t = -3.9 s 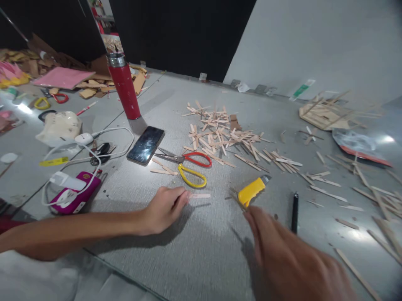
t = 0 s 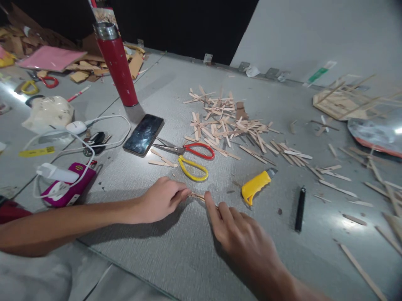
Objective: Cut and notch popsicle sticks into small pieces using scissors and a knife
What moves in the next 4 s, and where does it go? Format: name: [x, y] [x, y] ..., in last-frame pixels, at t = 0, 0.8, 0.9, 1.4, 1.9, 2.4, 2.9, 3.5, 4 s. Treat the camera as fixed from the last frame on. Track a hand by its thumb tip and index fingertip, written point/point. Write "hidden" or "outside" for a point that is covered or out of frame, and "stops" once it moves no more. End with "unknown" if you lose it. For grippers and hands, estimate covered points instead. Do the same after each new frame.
notched wooden popsicle stick: [197, 196] [199, 202] [193, 190] [197, 172] [192, 169] [191, 167] [190, 170] [198, 180] [194, 184]
slim gold craft knife: [204, 200] [207, 211] [217, 220] [222, 191] [213, 191] [214, 189] [214, 189] [223, 191] [214, 193]
left hand: [187, 191]/[178, 206] [188, 193]/[180, 209] [186, 190]/[178, 205] [187, 179]/[187, 192] [187, 177]/[185, 189] [186, 177]/[182, 188] [186, 182]/[180, 194] [193, 188]/[188, 201] [185, 189]/[187, 202]
right hand: [229, 217]/[208, 195] [231, 232]/[211, 208] [241, 238]/[216, 211] [225, 199]/[218, 189] [217, 198]/[212, 187] [216, 196]/[211, 186] [217, 195]/[211, 186] [226, 200]/[219, 182] [220, 209]/[219, 188]

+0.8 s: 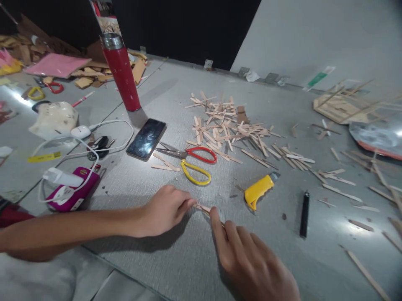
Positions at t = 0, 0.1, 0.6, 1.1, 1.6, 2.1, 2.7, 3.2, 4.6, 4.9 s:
notched wooden popsicle stick: [202, 207] [197, 195] [200, 177] [196, 173] [194, 172] [194, 174] [202, 185] [197, 189] [191, 189] [193, 198]
slim gold craft knife: [210, 217] [221, 226] [226, 196] [216, 196] [217, 194] [217, 193] [227, 195] [218, 198] [212, 212] [214, 211]
left hand: [192, 198]/[183, 214] [189, 195]/[182, 210] [190, 184]/[190, 197] [190, 181]/[188, 193] [190, 182]/[185, 193] [190, 186]/[184, 199] [197, 193]/[192, 206] [189, 194]/[190, 207] [188, 208]/[190, 211] [173, 199]/[191, 195]
right hand: [235, 238]/[214, 213] [246, 245]/[220, 216] [229, 204]/[222, 194] [220, 203]/[215, 191] [220, 201]/[214, 191] [221, 200]/[214, 190] [229, 205]/[222, 187] [224, 215]/[223, 193] [220, 235]/[217, 209] [222, 233]/[221, 208]

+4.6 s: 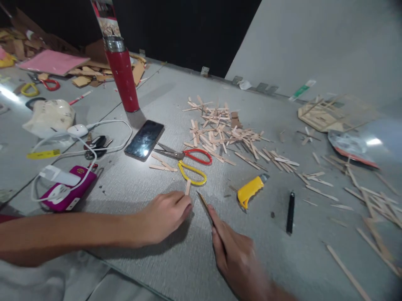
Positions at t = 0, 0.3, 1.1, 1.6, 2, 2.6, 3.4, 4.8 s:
notched wooden popsicle stick: [188, 189] [190, 198] [197, 189] stops
slim gold craft knife: [207, 210] [214, 217] [214, 222] [206, 211] [206, 212] [208, 211] [209, 212] [211, 215]
left hand: [184, 207]/[186, 211] [170, 198]/[187, 194] [188, 191]/[189, 196] [183, 195]/[185, 198] [178, 200]/[184, 201] [189, 195]/[188, 202] [189, 195]/[190, 202] [186, 196]/[187, 202]
right hand: [214, 232]/[213, 207] [216, 230]/[216, 206] [213, 223]/[204, 201] [210, 223]/[202, 202] [211, 223]/[202, 202] [211, 222]/[202, 200] [214, 225]/[204, 201] [214, 224]/[209, 201]

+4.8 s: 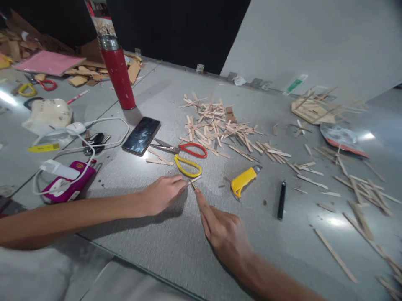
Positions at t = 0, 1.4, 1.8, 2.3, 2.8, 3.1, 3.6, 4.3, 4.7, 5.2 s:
notched wooden popsicle stick: [193, 181] [192, 182] [195, 179] [180, 180] [185, 171] [198, 167] [211, 196] [212, 204] [212, 206] [212, 210]
slim gold craft knife: [196, 191] [207, 192] [226, 174] [220, 181] stops
scissors with red and yellow handles: [178, 153] [178, 153] [178, 153] [180, 155] [214, 147] [236, 173] [207, 222] [204, 224] [209, 227] [209, 231]
left hand: [182, 188]/[184, 193] [184, 186]/[185, 192] [184, 183]/[184, 188] [191, 173]/[177, 179] [182, 181]/[190, 168] [190, 175]/[188, 186] [197, 198]/[199, 215] [200, 210]/[200, 224] [199, 212]/[203, 226] [198, 213]/[198, 230]
right hand: [208, 212]/[202, 190] [217, 211]/[209, 189] [231, 188]/[224, 175] [195, 163]/[189, 159] [224, 154]/[221, 153] [244, 185]/[215, 180] [205, 254]/[189, 213] [201, 267]/[187, 214] [200, 239]/[193, 224] [198, 239]/[187, 230]

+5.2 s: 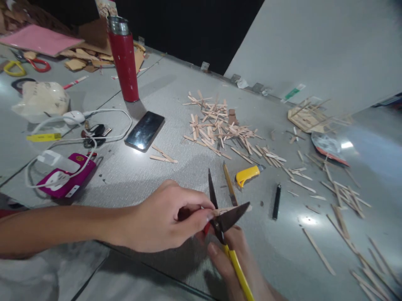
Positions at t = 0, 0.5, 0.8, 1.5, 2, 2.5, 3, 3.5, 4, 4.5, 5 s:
notched wooden popsicle stick: [225, 211] [225, 212] [225, 212] [226, 210] [225, 209] [219, 173] [217, 173] [203, 182] [198, 180] [197, 173] [193, 177]
scissors with red and yellow handles: [220, 231] [219, 232] [219, 232] [218, 231] [218, 232] [228, 219] [215, 204] [227, 203] [227, 203] [218, 161] [216, 165]
yellow utility knife: [248, 175] [248, 175] [248, 175] [248, 175] [248, 175] [248, 175] [248, 175] [248, 175] [248, 175] [267, 164] [271, 163]
left hand: [211, 213]/[210, 230] [209, 215]/[208, 233] [209, 214]/[208, 232] [210, 213]/[206, 234] [209, 211]/[207, 228] [200, 183]/[200, 193] [201, 183]/[200, 191] [208, 190]/[203, 199] [187, 174]/[188, 182] [187, 176]/[186, 182] [183, 178]/[181, 185]
right hand: [207, 238]/[193, 228] [206, 239]/[194, 239] [205, 240]/[201, 250] [203, 239]/[197, 245] [203, 238]/[196, 244] [227, 231]/[203, 224] [216, 216]/[217, 212] [198, 203]/[193, 197] [205, 192]/[202, 189] [227, 158]/[222, 159] [236, 172]/[232, 174]

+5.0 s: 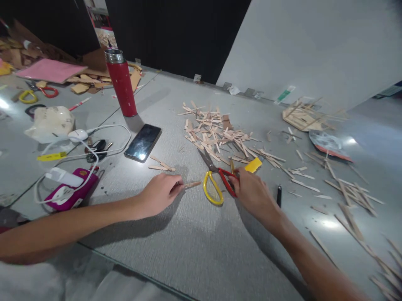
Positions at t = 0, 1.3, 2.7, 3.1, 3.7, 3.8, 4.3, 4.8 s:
slim gold craft knife: [232, 166] [274, 157] hidden [198, 192] [197, 194] [196, 194] [194, 192] [193, 192]
scissors with red and yellow handles: [213, 171] [231, 169] [215, 168] [220, 162] stops
right hand: [234, 176]/[231, 179] [277, 144]/[269, 150] [217, 178]/[215, 172] [201, 200]/[194, 187] [199, 201]/[191, 186] stops

